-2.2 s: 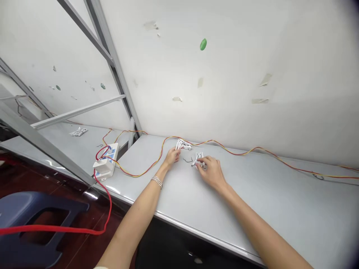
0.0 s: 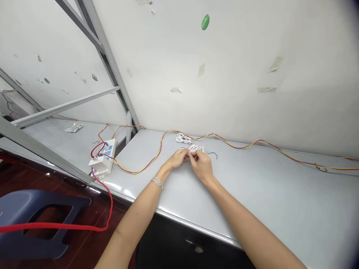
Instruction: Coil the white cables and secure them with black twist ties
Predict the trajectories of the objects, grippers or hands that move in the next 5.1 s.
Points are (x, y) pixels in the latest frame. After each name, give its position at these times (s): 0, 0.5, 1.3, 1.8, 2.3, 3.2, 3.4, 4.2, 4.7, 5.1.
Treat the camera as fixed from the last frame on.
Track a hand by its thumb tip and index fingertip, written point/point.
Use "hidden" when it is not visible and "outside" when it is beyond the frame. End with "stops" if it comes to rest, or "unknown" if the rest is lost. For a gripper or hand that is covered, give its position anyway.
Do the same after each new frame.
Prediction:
coiled white cable: (191, 149) (190, 148) (187, 147) (188, 147) (187, 143) (191, 150) (190, 152) (191, 158) (190, 156) (190, 161)
left hand: (191, 148)/(187, 157) (190, 148)/(187, 154) (192, 149)/(189, 146) (190, 148)/(189, 145) (187, 145)/(187, 141) (189, 148)/(186, 151) (188, 148)/(190, 149) (189, 155)/(188, 158) (188, 152)/(187, 154) (187, 158)/(186, 159)

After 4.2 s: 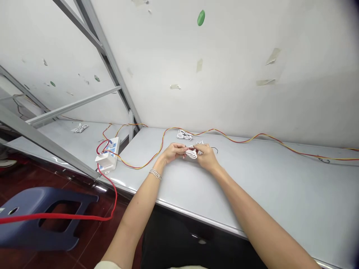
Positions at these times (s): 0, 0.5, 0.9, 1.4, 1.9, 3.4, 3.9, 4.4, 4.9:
left hand: (189, 150)/(188, 153) (188, 147)/(187, 149) (187, 153)/(186, 154) (188, 157)/(187, 157) (189, 151)/(187, 151) (192, 158)/(191, 150) (192, 154)/(189, 148) (194, 156)/(191, 150) (196, 155)/(193, 149)
right hand: (193, 152)/(190, 154) (193, 151)/(189, 153) (192, 151)/(187, 154) (191, 153)/(188, 152) (187, 151)/(188, 152) (190, 148)/(194, 144) (188, 148)/(193, 152) (190, 149)/(192, 152) unknown

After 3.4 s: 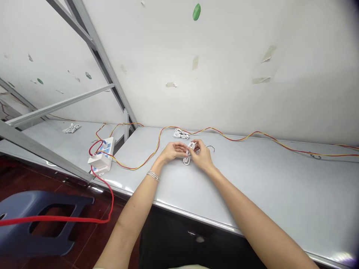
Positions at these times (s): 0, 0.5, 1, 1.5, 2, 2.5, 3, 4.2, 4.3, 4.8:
coiled white cable: (188, 153) (188, 153) (189, 153) (191, 152) (191, 152) (192, 149) (189, 147) (185, 147) stops
left hand: (189, 157)/(188, 149) (189, 153)/(186, 147) (191, 154)/(188, 149) (193, 153)/(189, 147) (193, 155)/(189, 150) (189, 151)/(190, 150) (187, 148)/(188, 147) stops
right hand: (187, 147)/(191, 143) (185, 146)/(190, 151) (187, 148)/(189, 151) unknown

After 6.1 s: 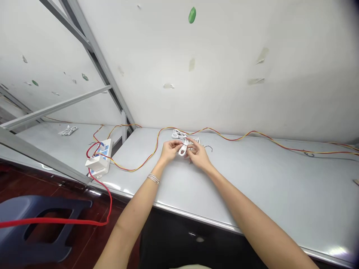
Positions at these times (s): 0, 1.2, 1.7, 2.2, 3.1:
right hand: (185, 149)/(185, 138) (184, 145)/(187, 155) (184, 145)/(187, 156) (182, 147)/(185, 155) (207, 147)/(207, 146)

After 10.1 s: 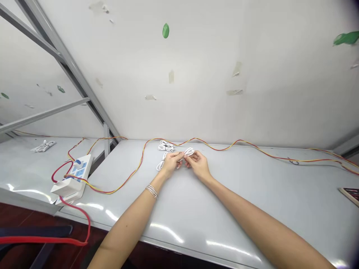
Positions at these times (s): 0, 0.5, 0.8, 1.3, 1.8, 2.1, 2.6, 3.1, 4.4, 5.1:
coiled white cable: (188, 153) (185, 154) (186, 154) (187, 157) (187, 156) (187, 157) (184, 157) (180, 158) (186, 159) (184, 160)
left hand: (186, 153)/(186, 158) (184, 154)/(183, 157) (185, 155)/(185, 158) (186, 157)/(184, 156) (186, 158)/(185, 154) (186, 157)/(185, 156) (184, 158)/(186, 157) (182, 160)/(185, 154) (190, 159)/(188, 161) (187, 160)/(186, 157)

